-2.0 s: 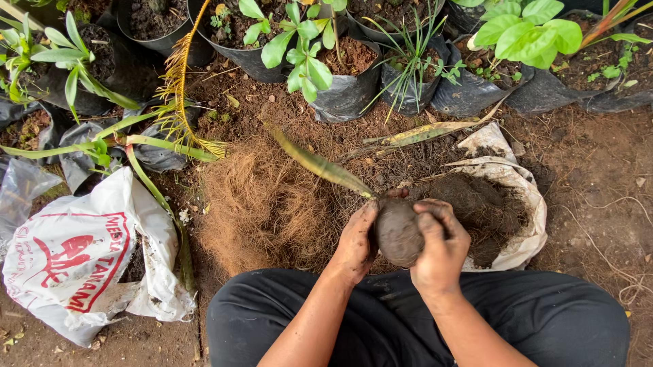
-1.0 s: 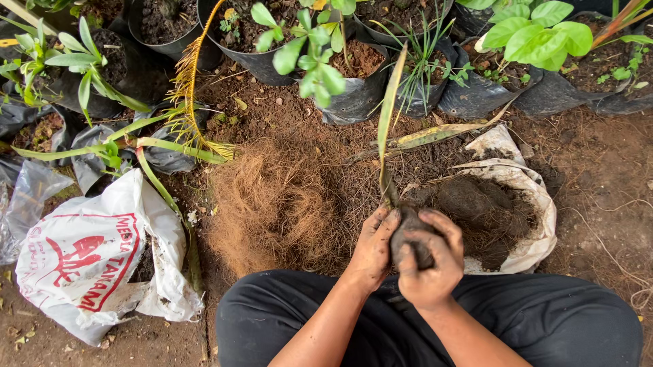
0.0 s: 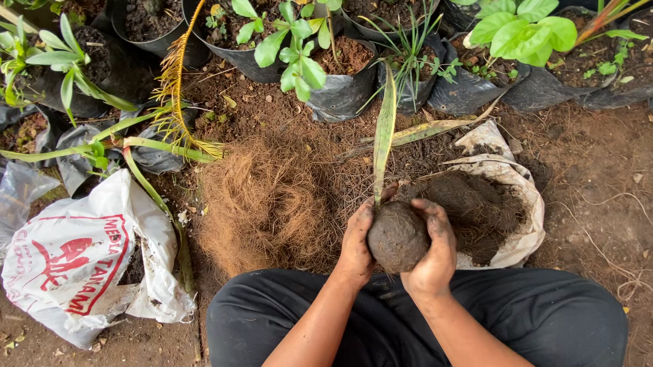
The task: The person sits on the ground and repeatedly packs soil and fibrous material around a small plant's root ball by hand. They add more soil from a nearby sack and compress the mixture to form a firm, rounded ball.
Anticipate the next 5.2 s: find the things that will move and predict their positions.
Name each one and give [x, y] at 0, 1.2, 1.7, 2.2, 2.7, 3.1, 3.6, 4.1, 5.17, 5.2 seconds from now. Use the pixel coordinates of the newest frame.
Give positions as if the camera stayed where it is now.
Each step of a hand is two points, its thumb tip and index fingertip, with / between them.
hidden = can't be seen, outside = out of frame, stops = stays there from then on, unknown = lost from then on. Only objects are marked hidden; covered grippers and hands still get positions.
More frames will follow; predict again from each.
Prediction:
small plant with soil root ball: [397, 236] [389, 242] [387, 243] [395, 233] [384, 228] [371, 208] [367, 212] [381, 232] [369, 226] [367, 226]
clump of dark fibrous soil: [453, 194] [453, 194] [453, 194] [453, 194] [453, 194] [450, 195] [434, 201] [428, 215] stops
left hand: [369, 207]/[393, 189] [343, 206]/[390, 197] [370, 215]/[385, 219] [369, 209]/[387, 194] [363, 204]/[384, 199] [342, 191]/[364, 186] [340, 196]/[367, 189] [356, 220]/[382, 197] [343, 217]/[366, 194] [341, 217]/[365, 194]
right hand: [438, 218]/[418, 204] [436, 238]/[406, 229] [374, 256]/[380, 249] [401, 237]/[401, 228] [375, 245]/[389, 220] [433, 212]/[464, 173] [476, 182]/[450, 178] [434, 208]/[425, 180] [455, 203]/[453, 197] [458, 205]/[453, 199]

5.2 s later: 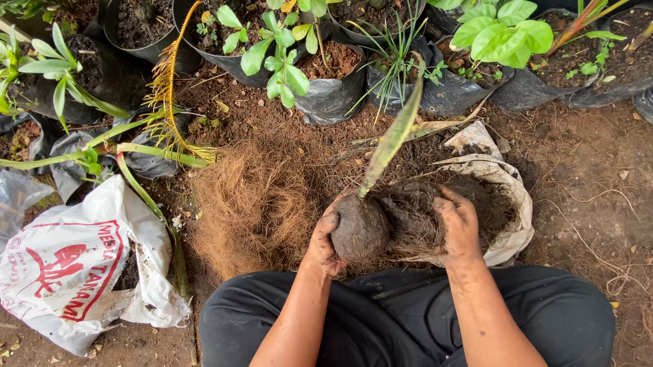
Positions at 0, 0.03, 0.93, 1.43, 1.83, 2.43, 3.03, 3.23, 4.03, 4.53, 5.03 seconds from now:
small plant with soil root ball: [359, 226] [357, 226] [366, 229] [345, 227] [369, 239] [351, 211] [331, 211] [333, 233] [334, 214] [369, 225] [366, 232]
clump of dark fibrous soil: [414, 215] [413, 215] [417, 201] [438, 198] [408, 222] [407, 243] [404, 207] [402, 201] [392, 208] [397, 209] hidden
left hand: [332, 218]/[356, 195] [331, 219]/[355, 195] [340, 206]/[366, 203] [310, 212]/[353, 200] [351, 223]/[376, 203] [341, 196]/[328, 191] [346, 218]/[322, 198] [346, 242]/[331, 216] [314, 195]/[323, 190] [366, 220]/[358, 201] [334, 211]/[344, 199]
right hand: [444, 203]/[442, 196] [447, 205]/[442, 199] [441, 203]/[444, 186] [418, 217]/[430, 195] [398, 210]/[387, 203] [425, 235]/[412, 227] [426, 201]/[412, 189] [424, 194]/[404, 183] [414, 212]/[404, 202] [379, 225]/[396, 195] [390, 233]/[382, 203]

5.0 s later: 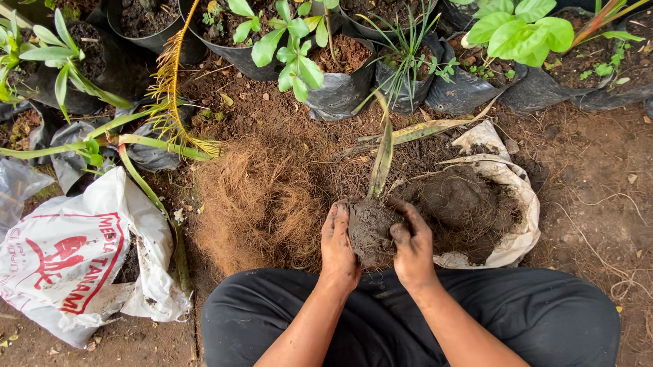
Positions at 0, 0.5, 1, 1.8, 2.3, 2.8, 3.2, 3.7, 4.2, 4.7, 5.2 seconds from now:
small plant with soil root ball: [372, 230] [375, 226] [376, 251] [394, 224] [376, 220] [385, 221] [389, 234] [391, 234] [379, 234] [388, 234] [380, 233]
left hand: [340, 208]/[350, 197] [341, 200]/[355, 191] [301, 189]/[313, 187] [322, 183]/[327, 179] [346, 198]/[355, 191] [356, 197]/[360, 183] [377, 212]/[381, 204] [372, 206]/[380, 192] [358, 202]/[375, 204] [362, 209]/[370, 200] [361, 201]/[372, 195]
right hand: [397, 232]/[389, 202] [384, 236]/[374, 203] [406, 242]/[367, 221] [398, 239]/[393, 195] [372, 237]/[386, 195] [396, 230]/[396, 193] [393, 235]/[398, 216] [427, 203]/[410, 204] [359, 259]/[380, 229] [387, 248]/[393, 232] [401, 242]/[396, 235]

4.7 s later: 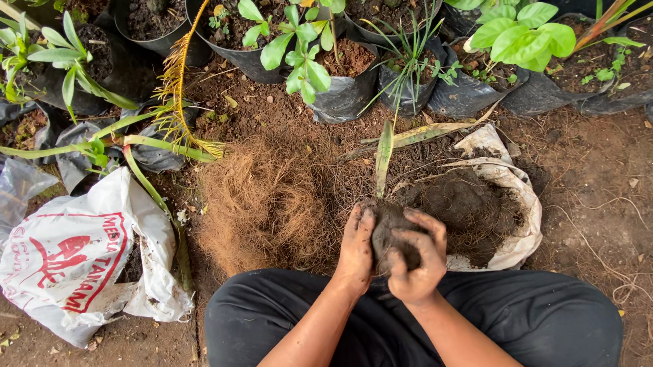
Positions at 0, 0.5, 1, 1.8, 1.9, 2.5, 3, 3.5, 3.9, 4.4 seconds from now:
left hand: [366, 210]/[374, 201] [366, 202]/[377, 196] [385, 215]/[387, 205] [373, 209]/[386, 208] [376, 212]/[384, 210] [386, 214]/[374, 189] [359, 201]/[378, 195] [382, 209]/[375, 193] [368, 202]/[374, 194] [382, 215]/[378, 197]
right hand: [392, 248]/[398, 232] [406, 242]/[401, 235] [379, 251]/[391, 249] [368, 270]/[387, 243] [372, 262]/[389, 250] [439, 213]/[419, 204] [360, 254]/[379, 231] [428, 219]/[419, 205] [393, 245]/[395, 221] [387, 239]/[396, 232]

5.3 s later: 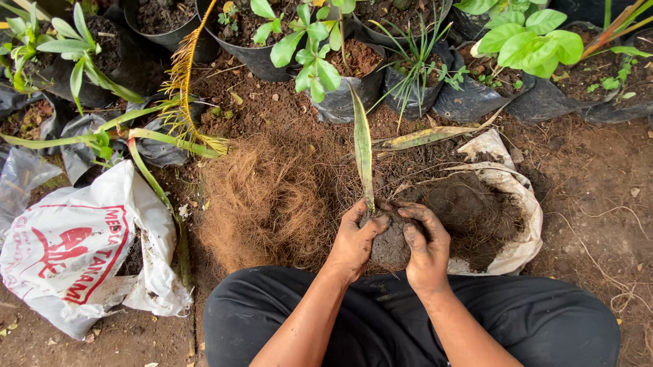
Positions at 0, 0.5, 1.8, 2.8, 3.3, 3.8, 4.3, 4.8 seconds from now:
small plant with soil root ball: [391, 239] [387, 243] [388, 223] [391, 222] [386, 225] [388, 221] [388, 217] [390, 213]
left hand: [389, 216]/[389, 203] [394, 232]/[394, 211] [391, 226]/[377, 194] [394, 226]/[376, 186] [380, 219]/[375, 187] [369, 210]/[374, 186] [373, 217]/[367, 191] [397, 227]/[365, 181]
right hand: [410, 227]/[403, 215] [398, 243]/[400, 224] [405, 235]/[395, 204] [422, 230]/[411, 194] [407, 246]/[403, 195] [382, 257]/[401, 195] [393, 246]/[402, 191] [397, 242]/[408, 188]

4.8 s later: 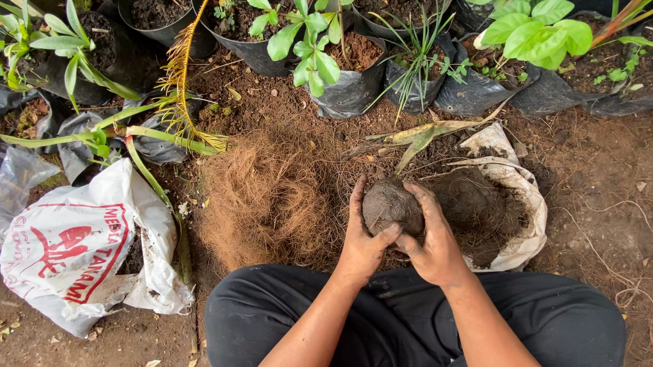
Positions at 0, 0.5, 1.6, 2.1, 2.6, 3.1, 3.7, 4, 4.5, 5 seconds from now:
small plant with soil root ball: [392, 210] [392, 213] [386, 215] [390, 228] [393, 240] [389, 241] [400, 242] [390, 245] [395, 239] [395, 236]
left hand: [399, 224]/[366, 178] [385, 216]/[372, 182] [366, 194]/[372, 187] [374, 202]/[383, 197] [378, 209]/[386, 204] [375, 205]/[383, 202] [392, 212]/[399, 197] [381, 207]/[388, 199] [385, 207]/[390, 206] [371, 200]/[397, 201]
right hand: [400, 240]/[410, 185] [404, 225]/[406, 189] [378, 240]/[398, 190] [386, 248]/[401, 200] [398, 237]/[399, 220] [418, 234]/[413, 226] [413, 227]/[415, 221] [420, 225]/[412, 224] [377, 244]/[388, 236] [432, 238]/[416, 219]

